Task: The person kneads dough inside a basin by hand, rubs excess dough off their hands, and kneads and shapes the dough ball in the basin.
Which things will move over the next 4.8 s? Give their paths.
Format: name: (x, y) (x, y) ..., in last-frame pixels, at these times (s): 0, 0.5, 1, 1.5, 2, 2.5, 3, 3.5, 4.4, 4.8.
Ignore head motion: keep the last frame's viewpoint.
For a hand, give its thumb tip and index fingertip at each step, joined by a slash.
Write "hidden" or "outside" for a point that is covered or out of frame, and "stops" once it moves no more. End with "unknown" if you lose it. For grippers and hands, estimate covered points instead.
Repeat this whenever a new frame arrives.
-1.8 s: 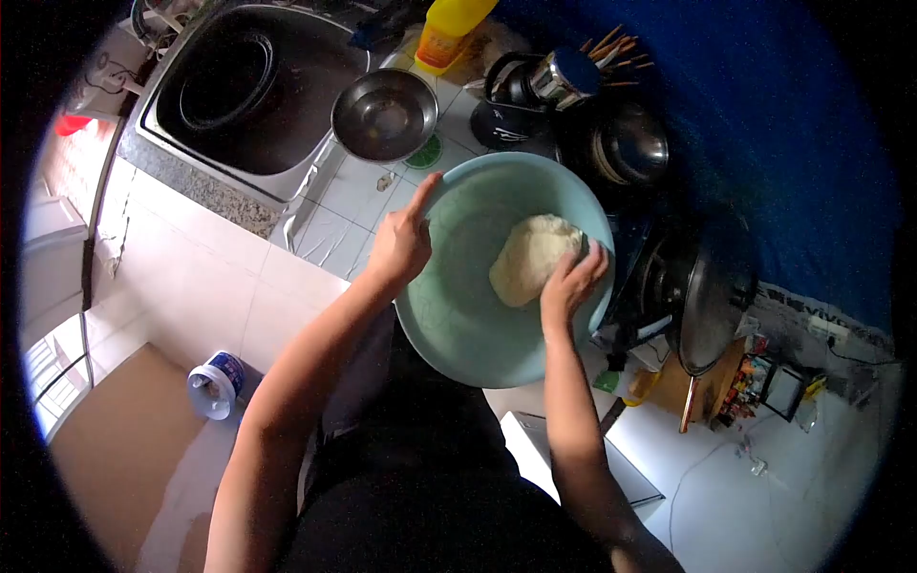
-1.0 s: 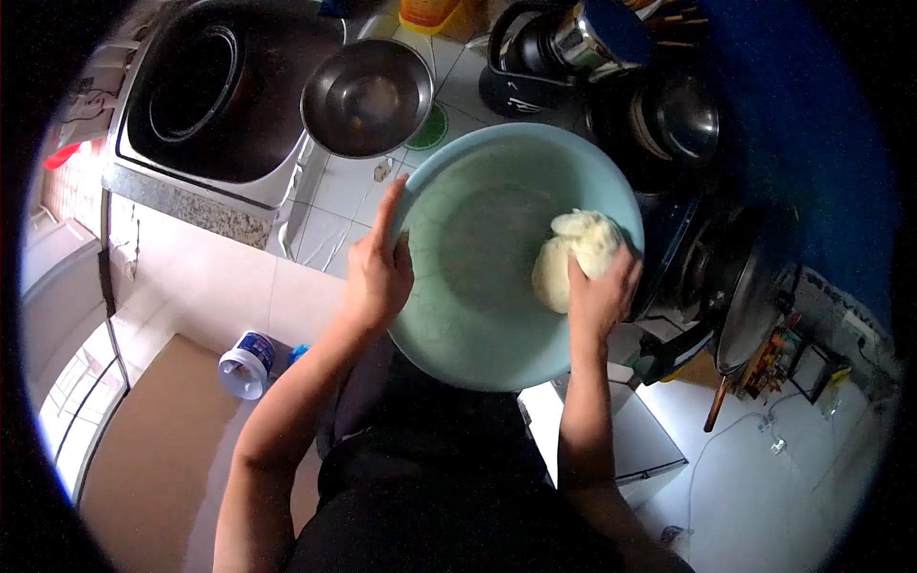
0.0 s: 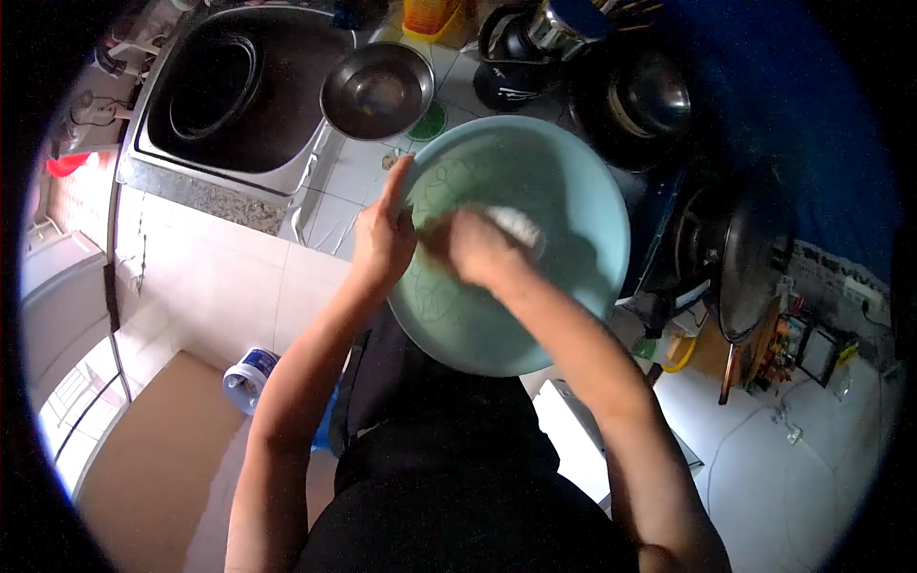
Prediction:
pale dough ball: (484, 239) (508, 275) (509, 233) (516, 235) (512, 268) (514, 204) (499, 285) (500, 209) (497, 255) (499, 264)
left hand: (401, 215)/(406, 159) (408, 216)/(409, 164) (409, 213)/(413, 160) (407, 217)/(408, 164) (407, 211)/(412, 157) (410, 207)/(415, 153) (406, 207)/(410, 154) (410, 217)/(407, 155) (421, 214)/(426, 153) (425, 203)/(430, 151)
right hand: (453, 251)/(446, 240) (501, 304)/(511, 270) (497, 215)/(510, 196) (530, 249)/(559, 238) (534, 270)/(542, 248) (516, 151)/(522, 163) (491, 284)/(503, 269) (484, 160)/(494, 166) (450, 254)/(467, 238) (546, 216)/(537, 224)

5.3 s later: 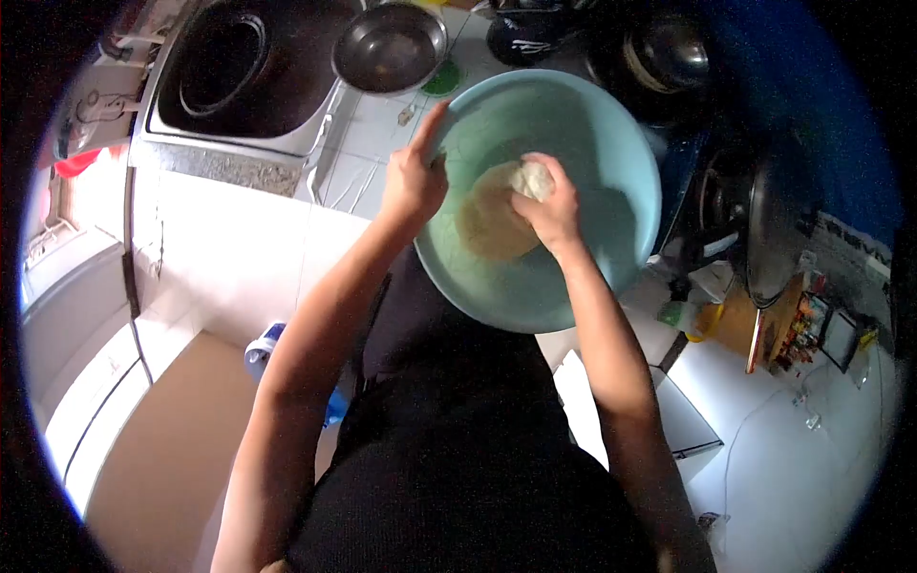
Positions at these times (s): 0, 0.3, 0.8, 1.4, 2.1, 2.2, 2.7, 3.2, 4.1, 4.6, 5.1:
pale dough ball: (503, 209) (522, 210) (499, 159) (514, 208) (531, 231) (535, 235) (519, 199) (499, 205) (522, 132) (518, 186) (508, 188)
light teal plastic basin: (536, 201) (540, 186) (550, 166) (543, 175) (532, 176) (533, 172) (542, 173) (540, 180) (550, 159) (538, 194) (540, 190)
left hand: (438, 154)/(443, 104) (427, 156)/(426, 102) (431, 146)/(428, 91) (428, 151)/(426, 95) (426, 148)/(423, 93) (428, 148)/(425, 92) (428, 143)/(426, 89) (430, 145)/(428, 92) (431, 147)/(424, 89) (431, 164)/(433, 110) (432, 165)/(436, 112)
right hand: (510, 197)/(525, 160) (529, 239)/(543, 197) (465, 125)/(477, 118) (469, 218)/(474, 195) (500, 221)/(510, 201) (500, 243)/(505, 214) (475, 159)/(482, 147) (514, 205)/(551, 169) (516, 92)/(523, 90) (536, 153)/(543, 145) (489, 169)/(503, 161)

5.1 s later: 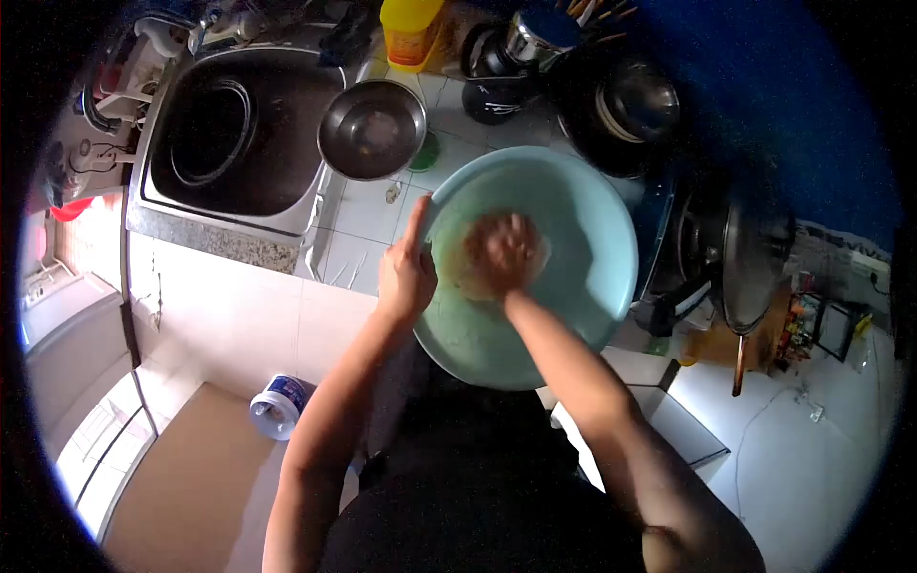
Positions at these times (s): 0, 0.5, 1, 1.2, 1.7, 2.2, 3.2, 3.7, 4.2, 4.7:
pale dough ball: (494, 256) (495, 295) (495, 252) (496, 241) (511, 308) (508, 277) (499, 271) (516, 309) (512, 264) (505, 247)
right hand: (475, 240)/(488, 229) (503, 273)/(508, 258) (476, 224)/(484, 219) (487, 200)/(491, 202) (482, 302)/(488, 284) (468, 250)/(478, 238) (546, 266)/(562, 253) (532, 324)/(567, 280) (519, 236)/(532, 225) (509, 192)/(523, 202)

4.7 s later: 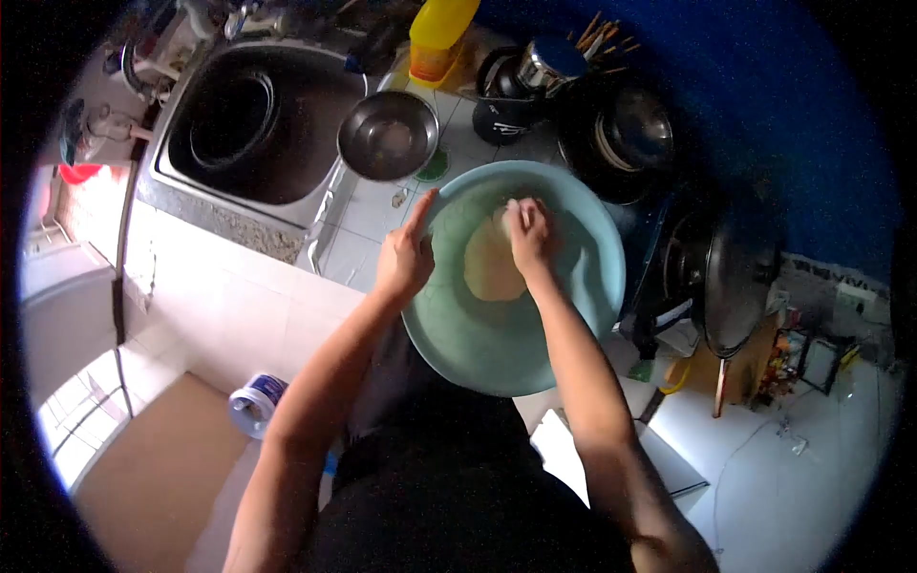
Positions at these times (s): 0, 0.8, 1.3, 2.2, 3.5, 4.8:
pale dough ball: (500, 256) (504, 254) (506, 305) (498, 285) (477, 266) (513, 295)
light teal plastic basin: (513, 276) (503, 280) (506, 276) (521, 268) (518, 257) (523, 259)
left hand: (424, 236)/(432, 190) (425, 243)/(433, 196) (424, 243)/(433, 196) (423, 239)/(430, 191) (430, 225)/(439, 177) (440, 216)/(453, 170)
right hand: (508, 205)/(520, 216) (515, 207)/(520, 215) (478, 299)/(495, 288) (530, 249)/(534, 258) (478, 227)/(488, 220) (497, 269)/(503, 262)

